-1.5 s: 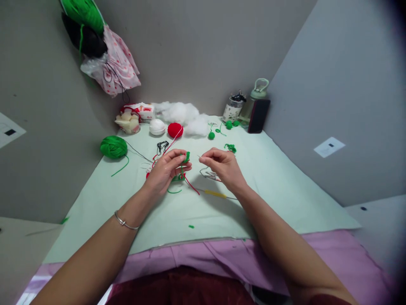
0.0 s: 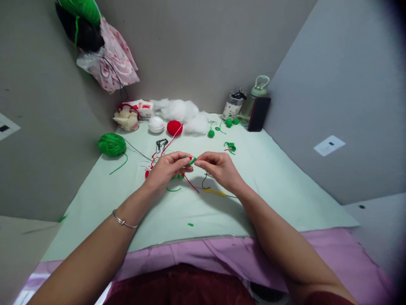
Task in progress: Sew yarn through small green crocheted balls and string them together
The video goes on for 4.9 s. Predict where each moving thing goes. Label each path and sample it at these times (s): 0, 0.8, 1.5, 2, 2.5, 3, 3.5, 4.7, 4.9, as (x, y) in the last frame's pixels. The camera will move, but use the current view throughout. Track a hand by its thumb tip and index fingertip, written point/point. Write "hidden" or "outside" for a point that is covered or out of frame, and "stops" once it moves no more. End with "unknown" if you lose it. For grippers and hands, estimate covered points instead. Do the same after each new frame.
small green and red crocheted piece: (192, 161) (191, 159) (192, 160) (192, 163) (192, 170) (193, 169) (196, 173) stops
needle threaded with black yarn: (196, 162) (196, 161) (197, 160) (198, 161) (196, 170) (196, 168) (199, 155) (225, 138) (223, 140)
left hand: (193, 159)/(193, 159) (192, 157)/(189, 157) (192, 159)/(192, 158) (195, 162)/(190, 162) (198, 173)/(195, 172) (197, 171)/(197, 168) (205, 176)/(204, 179) stops
right hand: (194, 162)/(196, 168) (197, 161)/(192, 161) (196, 162)/(193, 162) (195, 165)/(195, 162) (195, 169)/(196, 172) (192, 163)/(193, 166) (196, 155)/(199, 159) (223, 133)/(229, 142) unknown

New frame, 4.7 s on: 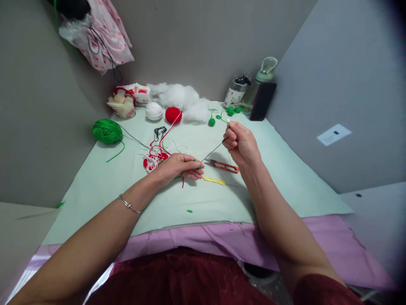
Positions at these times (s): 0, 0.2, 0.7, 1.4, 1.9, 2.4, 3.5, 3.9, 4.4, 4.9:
small green and red crocheted piece: (196, 162) (196, 162) (184, 143) (186, 145) (192, 150) (191, 149) (197, 155) (197, 156) (195, 150) (187, 144)
needle threaded with black yarn: (228, 124) (225, 126) (217, 132) (195, 148) (194, 150) (192, 144) (219, 138) (220, 138) (200, 149) (204, 140)
left hand: (204, 163)/(203, 168) (203, 164)/(203, 168) (188, 143)/(188, 141) (188, 147)/(183, 145) (192, 155)/(187, 152) (190, 152)/(190, 149) (199, 157)/(196, 155) (200, 158)/(197, 155) (198, 154)/(194, 145) (190, 144)/(186, 145)

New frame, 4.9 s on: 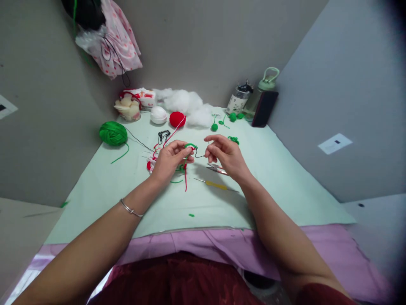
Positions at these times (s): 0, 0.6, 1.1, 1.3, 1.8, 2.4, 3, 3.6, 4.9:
small green and red crocheted piece: (192, 148) (190, 149) (193, 151) (195, 152) (197, 153) (195, 152) (194, 155) (197, 159) (193, 152)
needle threaded with black yarn: (207, 145) (199, 151) (200, 152) (201, 153) (203, 154) (203, 149) (196, 155) (200, 156) (200, 153)
left hand: (194, 148)/(190, 149) (194, 148)/(189, 149) (195, 149)/(192, 152) (196, 151)/(194, 154) (198, 152)/(198, 155) (197, 151)/(193, 151) (198, 156)/(194, 156) (199, 160)/(193, 161) (194, 153)/(188, 149)
right hand: (207, 145)/(204, 144) (203, 153)/(201, 155) (204, 153)/(203, 157) (203, 154)/(202, 157) (203, 154)/(203, 156) (204, 153)/(203, 148) (198, 155)/(196, 157) (198, 150)/(197, 154) (203, 153)/(200, 156)

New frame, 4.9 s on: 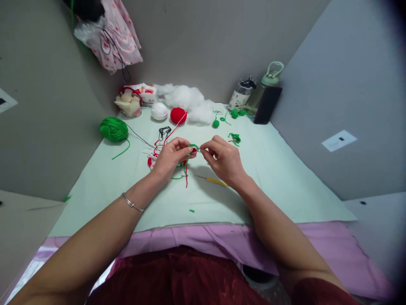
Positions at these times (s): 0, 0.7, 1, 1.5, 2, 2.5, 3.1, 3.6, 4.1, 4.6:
small green and red crocheted piece: (193, 148) (195, 151) (193, 149) (199, 153) (203, 156) (204, 160) (205, 160) (197, 157) (194, 146) (194, 145)
needle threaded with black yarn: (200, 149) (198, 151) (197, 152) (203, 151) (206, 149) (209, 144) (219, 143) (216, 142) (218, 136) (202, 143)
left hand: (195, 149)/(189, 145) (198, 153)/(193, 152) (196, 150)/(191, 148) (200, 155)/(199, 152) (202, 156)/(200, 152) (205, 159)/(203, 155) (206, 160)/(204, 156) (202, 159)/(196, 156) (195, 145)/(196, 142) (192, 146)/(188, 137)
right hand: (204, 149)/(201, 153) (200, 151)/(199, 154) (200, 152)/(203, 158) (202, 148)/(202, 152) (205, 145)/(205, 147) (208, 140)/(210, 143) (218, 134)/(224, 138) (216, 135)/(216, 136) (219, 133)/(220, 132) (206, 144)/(203, 145)

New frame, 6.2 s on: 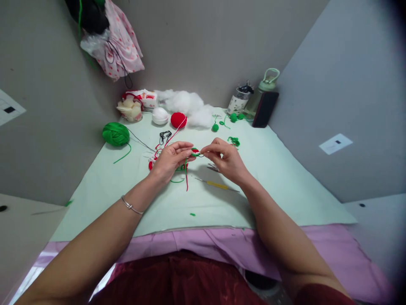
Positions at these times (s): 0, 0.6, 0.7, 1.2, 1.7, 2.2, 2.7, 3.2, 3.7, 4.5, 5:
needle threaded with black yarn: (200, 152) (200, 152) (200, 152) (200, 152) (201, 150) (199, 150) (194, 151) (201, 152) (208, 144) (201, 152) (200, 151)
right hand: (205, 153)/(200, 154) (203, 152)/(199, 153) (203, 152)/(198, 153) (202, 153)/(198, 152) (203, 151)/(199, 150) (200, 153)/(199, 151) (200, 155)/(191, 156) (202, 147)/(200, 151) (209, 142)/(210, 146) (207, 149)/(203, 155) (206, 150)/(203, 155)

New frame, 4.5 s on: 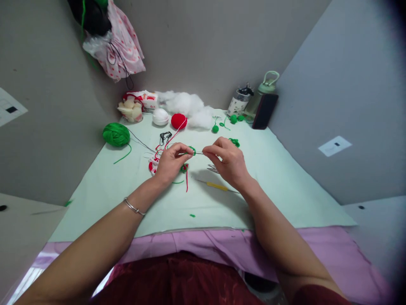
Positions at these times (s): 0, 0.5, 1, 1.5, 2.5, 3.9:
left hand: (193, 154)/(193, 154) (194, 154)/(192, 153) (194, 154)/(192, 153) (195, 151)/(187, 139) (196, 155)/(192, 153) (199, 156)/(195, 152)
right hand: (208, 150)/(203, 156) (206, 151)/(203, 156) (206, 151)/(204, 157) (204, 153)/(204, 162) (199, 153)/(201, 157) (199, 158)/(195, 159)

